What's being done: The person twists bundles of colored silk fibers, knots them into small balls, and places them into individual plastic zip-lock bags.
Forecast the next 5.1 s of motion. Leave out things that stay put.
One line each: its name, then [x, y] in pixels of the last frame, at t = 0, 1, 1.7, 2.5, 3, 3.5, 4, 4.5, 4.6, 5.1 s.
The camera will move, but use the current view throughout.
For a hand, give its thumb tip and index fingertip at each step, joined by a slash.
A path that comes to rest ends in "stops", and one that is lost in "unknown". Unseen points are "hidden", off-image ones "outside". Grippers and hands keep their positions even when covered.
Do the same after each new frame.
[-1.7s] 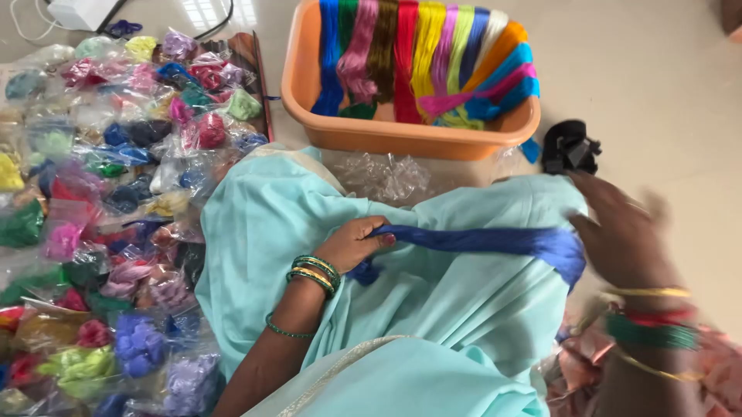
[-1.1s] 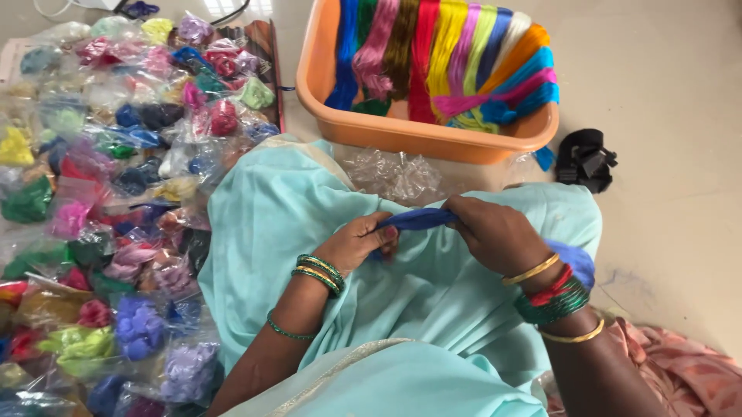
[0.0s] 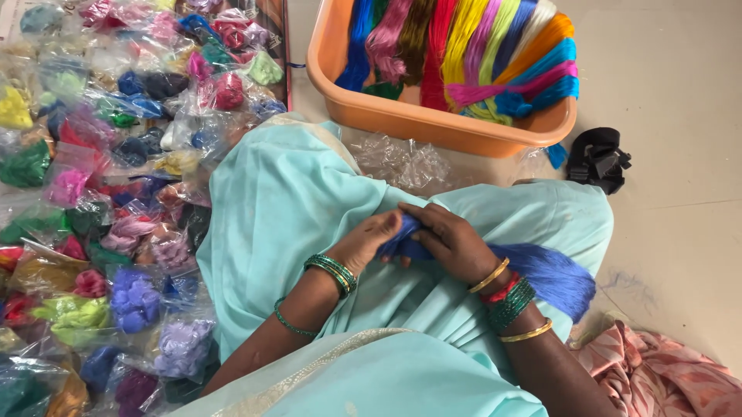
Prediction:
left hand: [395, 216]/[413, 234] [401, 217]/[398, 200] [413, 232]/[412, 202] [414, 232]/[402, 191] [415, 241]/[407, 198] [413, 246]/[428, 221] [415, 227]/[412, 213] [401, 231]/[402, 219] [405, 233]/[407, 220] [412, 242]/[412, 238]
right hand: [416, 241]/[400, 205] [431, 246]/[405, 212] [416, 246]/[428, 234] [424, 234]/[430, 224] [427, 235]/[430, 223] [430, 229]/[437, 215] [432, 223]/[434, 208] [427, 245]/[429, 206] [429, 247]/[435, 207] [404, 259]/[415, 213]

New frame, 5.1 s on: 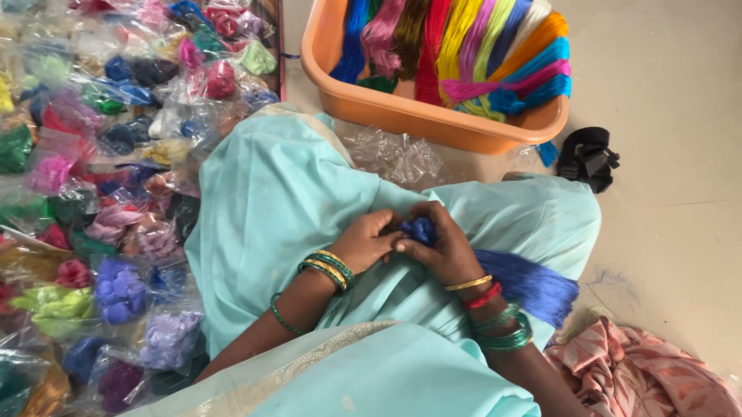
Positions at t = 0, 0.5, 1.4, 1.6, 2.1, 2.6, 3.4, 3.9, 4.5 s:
dark blue silk fiber bundle: [487, 264] [454, 251] [474, 236] [510, 246] [401, 214] [409, 237] [405, 232] [424, 253] [402, 235]
left hand: [406, 238]/[406, 233] [396, 239]/[392, 234] [341, 217]/[335, 213] [431, 227]/[419, 206] [261, 190]/[257, 190] [391, 216]/[381, 133] [395, 196]/[412, 200] [434, 275]/[441, 271] [410, 237]/[417, 248]
right hand: [398, 254]/[410, 208] [426, 253]/[428, 223] [630, 278]/[612, 259] [544, 270]/[574, 175] [506, 242]/[485, 225] [467, 253]/[450, 236] [426, 281]/[429, 269] [429, 240]/[432, 234] [416, 259]/[411, 247]

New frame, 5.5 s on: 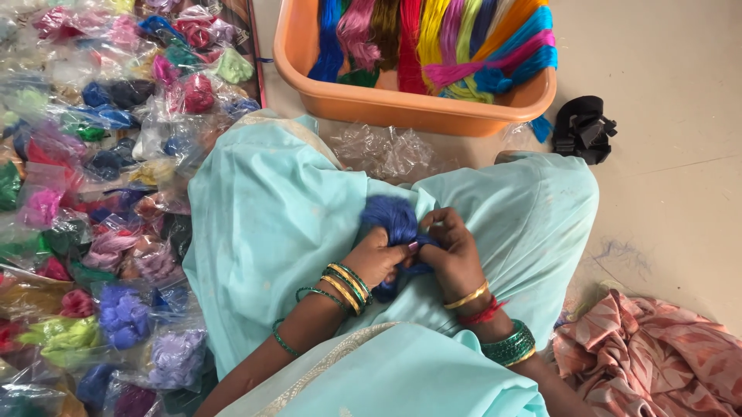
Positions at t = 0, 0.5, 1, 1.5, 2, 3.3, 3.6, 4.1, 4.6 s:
dark blue silk fiber bundle: [397, 234] [389, 244] [398, 250] [398, 255] [394, 256] [389, 248] [398, 245] [419, 236] [455, 252]
left hand: [416, 245]/[407, 254] [403, 261]/[389, 236] [403, 256]/[403, 230] [396, 247]/[389, 246] [393, 242]/[398, 239] [391, 236]/[396, 235] [403, 245]/[388, 232] [407, 263]/[401, 244] [423, 265]/[405, 243]
right hand: [418, 255]/[422, 231] [412, 264]/[389, 235] [413, 260]/[404, 238] [415, 257]/[405, 241] [416, 250]/[420, 232] [404, 244]/[404, 222] [426, 236]/[425, 221] [473, 215]/[469, 199] [522, 254]/[503, 215]

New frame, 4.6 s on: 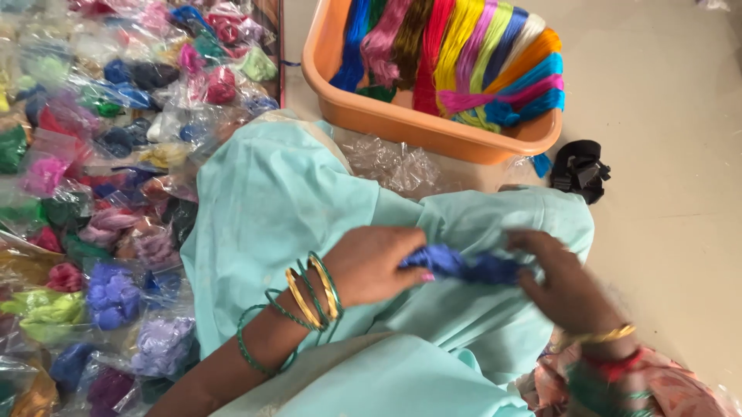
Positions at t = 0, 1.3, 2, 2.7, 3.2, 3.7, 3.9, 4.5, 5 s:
dark blue silk fiber bundle: [461, 265] [449, 240] [447, 242] [449, 250] [442, 256] [441, 252] [439, 254] [452, 236] [440, 240]
clear plastic zip-lock bag: hidden [394, 164] [416, 161] [429, 217] [427, 227] [412, 216] [407, 213] [424, 222] [420, 232]
left hand: [431, 274]/[416, 250] [381, 166]/[379, 136] [378, 154]/[370, 159] [422, 221]/[406, 213] [425, 241]/[417, 238] [416, 256]/[424, 256] [407, 248]/[422, 240] [421, 240]/[441, 213] [422, 249]/[440, 223]
right hand: [523, 276]/[509, 236] [450, 238]/[461, 218] [457, 226]/[447, 240] [440, 240]/[442, 243] [422, 260]/[423, 258] [437, 242]/[432, 251] [435, 246]/[432, 255] [444, 249]/[471, 217] [434, 258]/[433, 233]

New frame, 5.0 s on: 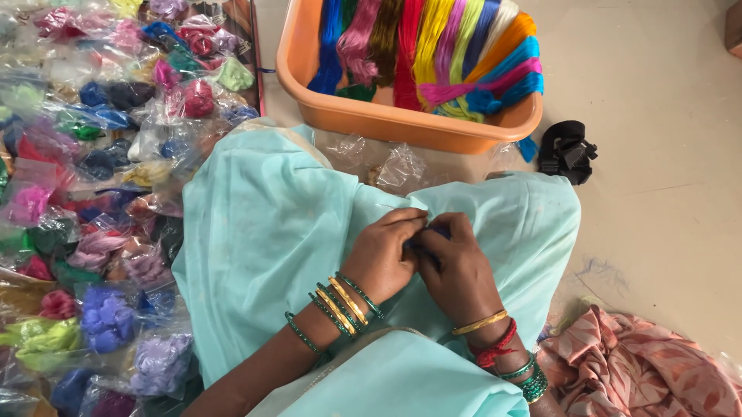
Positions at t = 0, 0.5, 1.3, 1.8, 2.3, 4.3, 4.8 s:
dark blue silk fiber bundle: [427, 239] [422, 243] [389, 227] [404, 255] [405, 268] hidden hidden
clear plastic zip-lock bag: [406, 232] [409, 239] [397, 232] [416, 254] [406, 257] hidden hidden
left hand: [410, 249]/[425, 222] [414, 252]/[424, 223] [422, 269]/[441, 234] [418, 284]/[428, 214] [416, 246]/[413, 226] unknown
right hand: [422, 257]/[419, 232] [444, 260]/[432, 237] [441, 290]/[421, 261] [443, 273]/[434, 262] [429, 248]/[445, 218] [463, 156]/[462, 127] [452, 160]/[442, 143]

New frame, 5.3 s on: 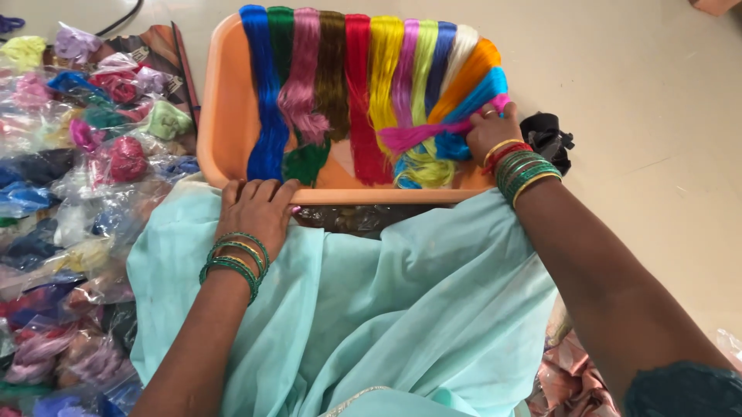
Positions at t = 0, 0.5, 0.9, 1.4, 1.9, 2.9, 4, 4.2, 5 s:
orange plastic tub: [357, 111] [350, 120] [346, 157] stops
turquoise silk fiber bundle: [461, 141] [513, 105] outside [458, 368] [444, 359] [438, 394] [453, 402] [411, 362] [439, 396]
left hand: [292, 207]/[295, 182] [318, 216]/[309, 179] [447, 398]/[438, 317] [351, 323]/[343, 302] [342, 306]/[345, 281] [347, 325]/[351, 295] [340, 321]/[353, 297] [333, 315]/[348, 297] [339, 323]/[346, 299]
right hand: [475, 143]/[475, 139] [536, 128]/[530, 119] [458, 360]/[446, 340] [575, 350]/[553, 319] [393, 341]/[386, 279] [411, 333]/[399, 273] [376, 335]/[342, 295] [493, 316]/[463, 288] [369, 337]/[341, 283]

